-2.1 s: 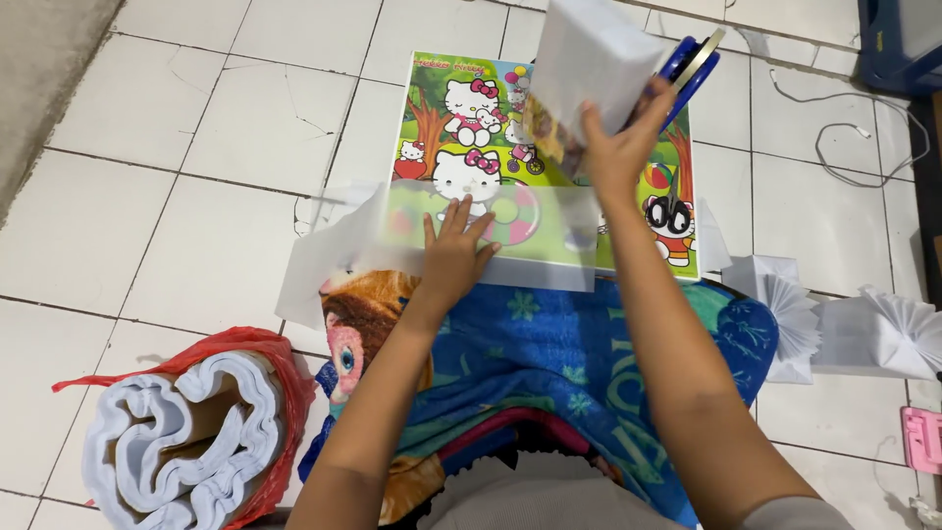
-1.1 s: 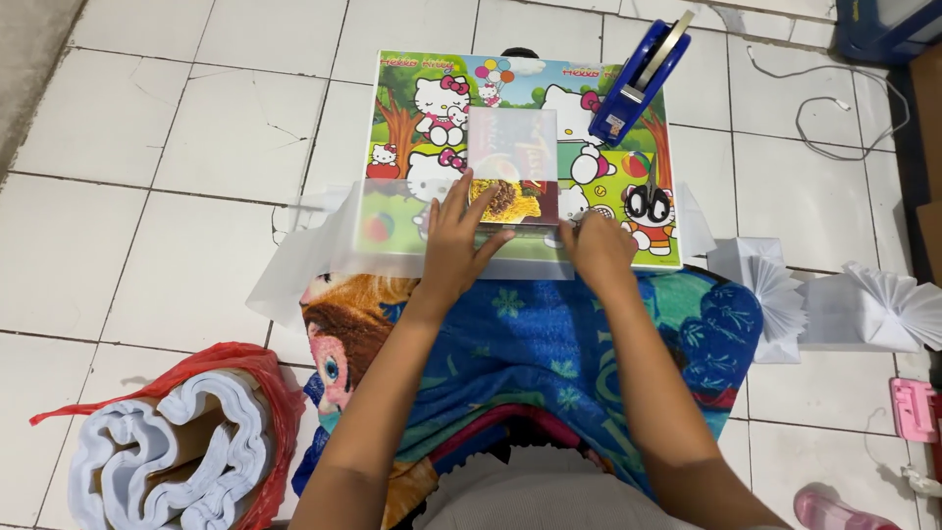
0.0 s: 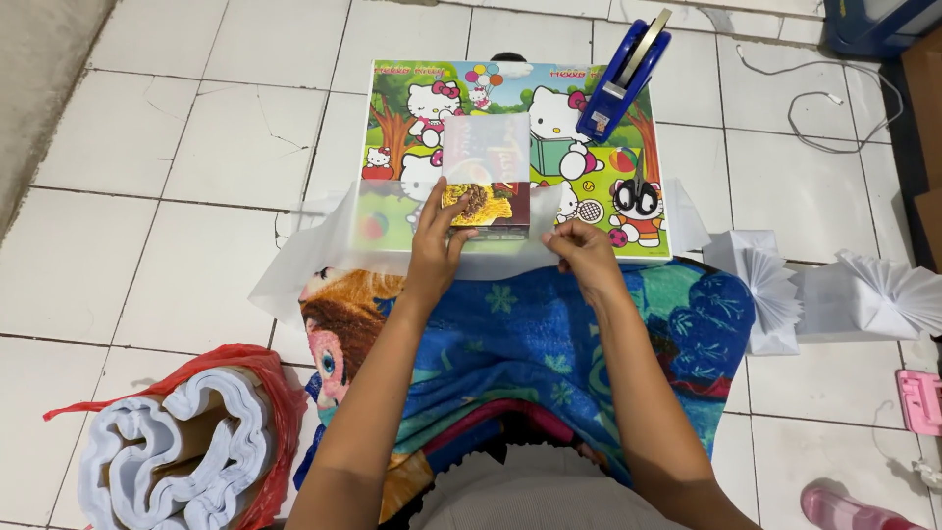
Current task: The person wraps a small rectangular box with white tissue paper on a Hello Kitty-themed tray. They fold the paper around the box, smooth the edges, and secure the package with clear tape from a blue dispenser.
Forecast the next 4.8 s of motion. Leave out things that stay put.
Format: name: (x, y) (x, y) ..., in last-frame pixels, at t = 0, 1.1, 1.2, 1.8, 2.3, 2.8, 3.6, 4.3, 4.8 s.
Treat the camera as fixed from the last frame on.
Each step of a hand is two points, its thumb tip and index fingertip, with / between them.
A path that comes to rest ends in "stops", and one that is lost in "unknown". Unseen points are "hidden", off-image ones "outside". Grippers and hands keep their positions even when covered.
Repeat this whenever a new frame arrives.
small snack box partly wrapped in white paper: (487, 174) (522, 157) (523, 160) (518, 165) (526, 166) stops
long strip of translucent white tissue paper: (411, 231) (423, 229) (423, 229) (423, 229) (423, 229) (425, 217) stops
left hand: (470, 229)/(466, 199) (516, 231)/(500, 198) (517, 231)/(504, 201) (513, 229)/(510, 203) (513, 217)/(475, 163) (511, 219)/(482, 170) (508, 210)/(481, 173) (520, 221)/(491, 179) (528, 203)/(529, 160)
right hand: (545, 233)/(553, 239) (550, 202)/(568, 168) (546, 210)/(566, 173) (565, 207)/(569, 182) (598, 194)/(592, 178) (583, 208)/(579, 180) (586, 198)/(594, 169) (576, 199)/(585, 169) (551, 212)/(577, 168)

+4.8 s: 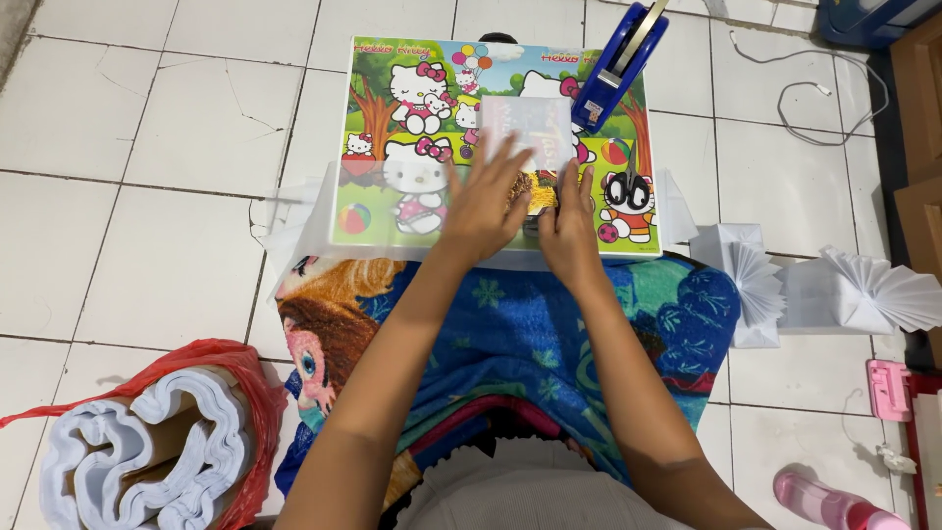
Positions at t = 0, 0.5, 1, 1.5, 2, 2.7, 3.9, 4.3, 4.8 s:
left hand: (524, 198)/(526, 153) (540, 200)/(554, 177) (553, 208)/(556, 175) (546, 218)/(452, 140) (528, 230)/(479, 173) (516, 205)/(476, 175) (560, 221)/(561, 154) stops
right hand: (547, 207)/(575, 161) (539, 238)/(566, 197) (552, 221)/(561, 184) (546, 223)/(562, 178) (545, 218)/(570, 175) (532, 229)/(567, 174) (558, 237)/(565, 242) (618, 93)/(607, 106) (610, 80)/(613, 85)

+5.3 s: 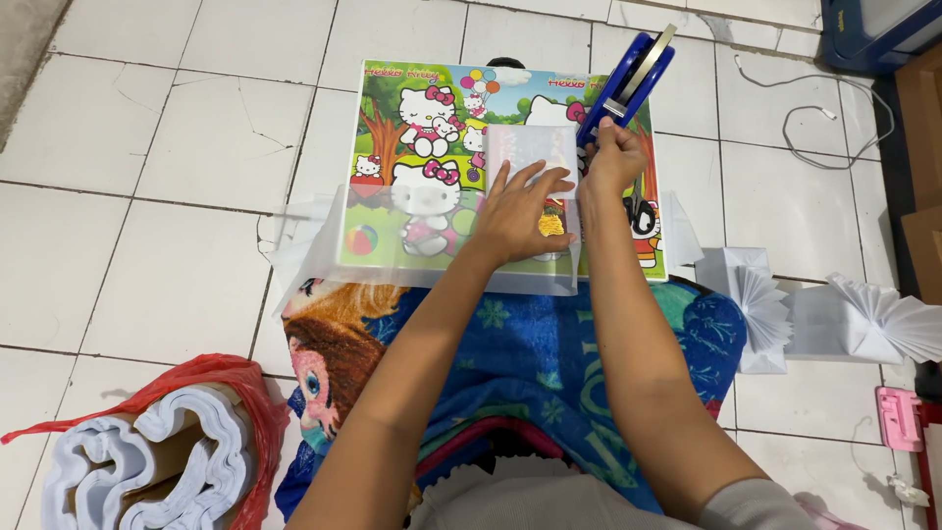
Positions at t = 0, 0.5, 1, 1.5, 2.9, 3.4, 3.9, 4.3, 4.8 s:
small snack box partly wrapped in white paper: (530, 181) (531, 181) (533, 183) (532, 185) (530, 183) (537, 179) (550, 174) (542, 171) (521, 155)
small piece of clear tape: (606, 121) (602, 141) (562, 178) (565, 175) hidden hidden hidden hidden hidden
left hand: (570, 244)/(566, 176) (571, 242)/(565, 171) (572, 245)/(561, 170) (572, 246)/(558, 193) (572, 239)/(551, 161) (510, 219)/(492, 206) (526, 228)/(502, 211) (513, 231)/(482, 193) (482, 217)/(469, 189)
right hand: (609, 119)/(604, 129) (606, 146)/(604, 149) (581, 200)/(569, 187) (571, 196)/(568, 168) (562, 214)/(578, 196) (570, 209)/(575, 206) (594, 199)/(600, 192) (558, 191)/(585, 171) (512, 189)/(537, 157)

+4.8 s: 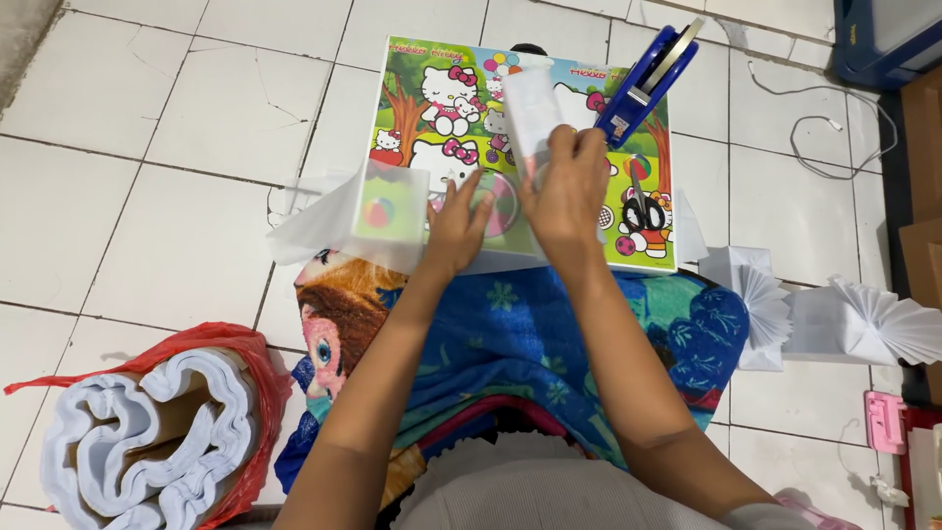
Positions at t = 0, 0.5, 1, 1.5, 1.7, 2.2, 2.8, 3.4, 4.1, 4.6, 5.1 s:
small snack box partly wrapped in white paper: (537, 135) (508, 167) (523, 163) (550, 143) (538, 134) (534, 129) (521, 121) (515, 120) (512, 119) (531, 133) (543, 143)
long strip of translucent white tissue paper: (427, 218) (413, 222) (412, 214) (440, 208) (438, 203) (433, 201) (434, 200) (436, 196) (433, 200) stops
left hand: (491, 199)/(479, 171) (483, 202)/(456, 167) (488, 218)/(480, 187) (429, 201)/(399, 162) (428, 200)/(398, 160) (460, 210)/(466, 170) (527, 261)/(489, 170) (524, 258)/(485, 172) (525, 255)/(478, 170) (514, 271)/(499, 185) (530, 254)/(505, 186)
right hand: (526, 170)/(553, 137) (538, 181)/(562, 168) (558, 192)/(577, 191) (572, 171)/(609, 157) (558, 163)/(603, 144) (552, 155)/(598, 138) (531, 142)/(567, 126) (540, 219)/(535, 129) (533, 204)/(537, 125) (560, 217)/(557, 149) (544, 229)/(587, 195)

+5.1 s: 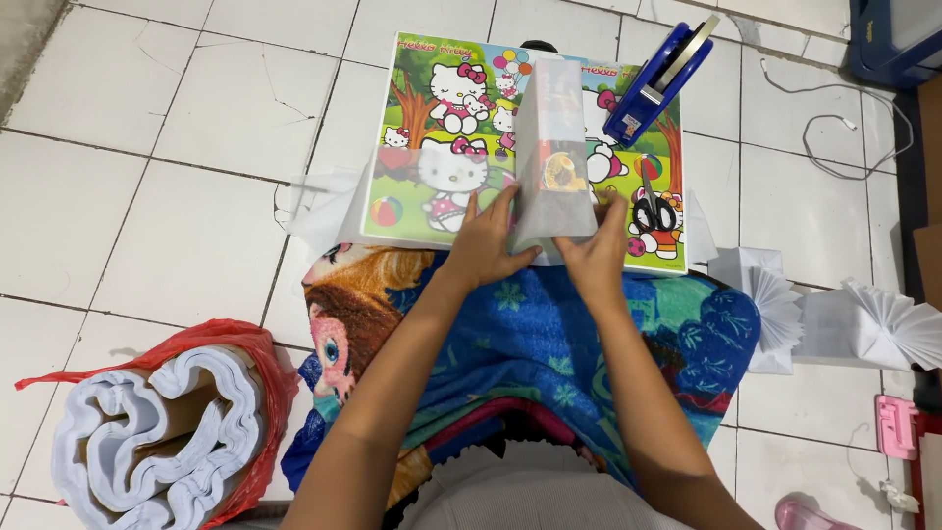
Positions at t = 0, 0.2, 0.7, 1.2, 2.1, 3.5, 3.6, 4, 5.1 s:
small snack box partly wrapped in white paper: (553, 141) (553, 137) (550, 134) (550, 129) (546, 129) (541, 121) stops
left hand: (538, 253)/(514, 184) (535, 248)/(511, 182) (534, 255)/(510, 178) (533, 259)/(509, 170) (536, 251)/(506, 169) (531, 210)/(504, 166) (530, 213)/(504, 163) (533, 212)/(503, 160) (508, 212)/(504, 167)
right hand: (553, 228)/(597, 194) (556, 237)/(586, 220) (549, 224)/(576, 208) (551, 214)/(562, 211) (557, 231)/(599, 159) (552, 203)/(556, 205) (551, 207)/(556, 210) (553, 219)/(560, 214) (546, 172)/(552, 131)

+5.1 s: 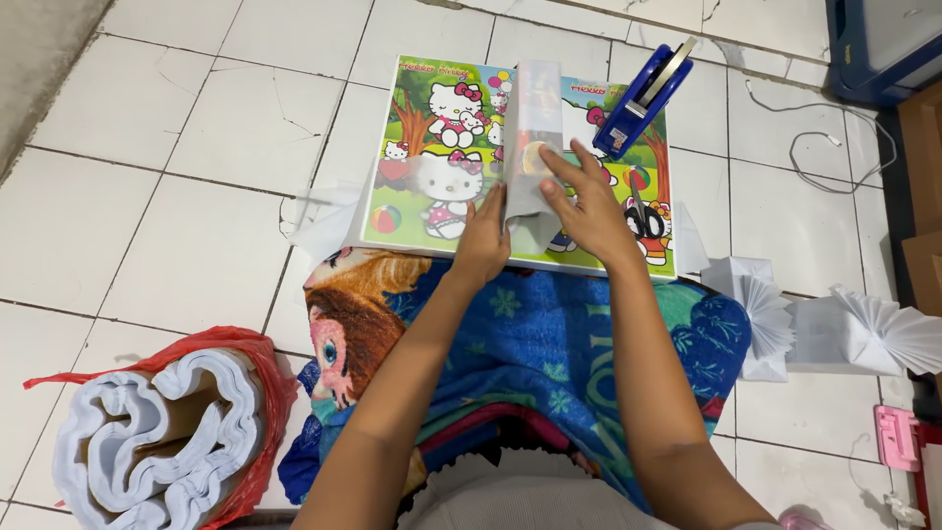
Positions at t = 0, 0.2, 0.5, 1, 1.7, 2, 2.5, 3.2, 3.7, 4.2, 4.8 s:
small snack box partly wrapped in white paper: (534, 132) (535, 133) (534, 139) (536, 137) (539, 137) (524, 142) (522, 156) (539, 146) (524, 136) (544, 131) (541, 135)
left hand: (505, 224)/(500, 181) (510, 238)/(497, 184) (527, 249)/(503, 178) (530, 259)/(504, 180) (536, 158)/(510, 144) (507, 167)/(506, 158) (477, 181)/(480, 168) (501, 197)/(493, 177) (478, 181)/(476, 169) (486, 232)/(462, 187) (519, 271)/(529, 242)
right hand: (538, 184)/(544, 145) (553, 161)/(554, 134) (548, 150)/(542, 142) (523, 153)/(561, 133) (563, 145)/(557, 158) (553, 163)/(549, 152) (534, 181)/(552, 153) (569, 164)/(594, 152) (519, 174)/(555, 128) (550, 155)/(593, 124) (536, 154)/(575, 124)

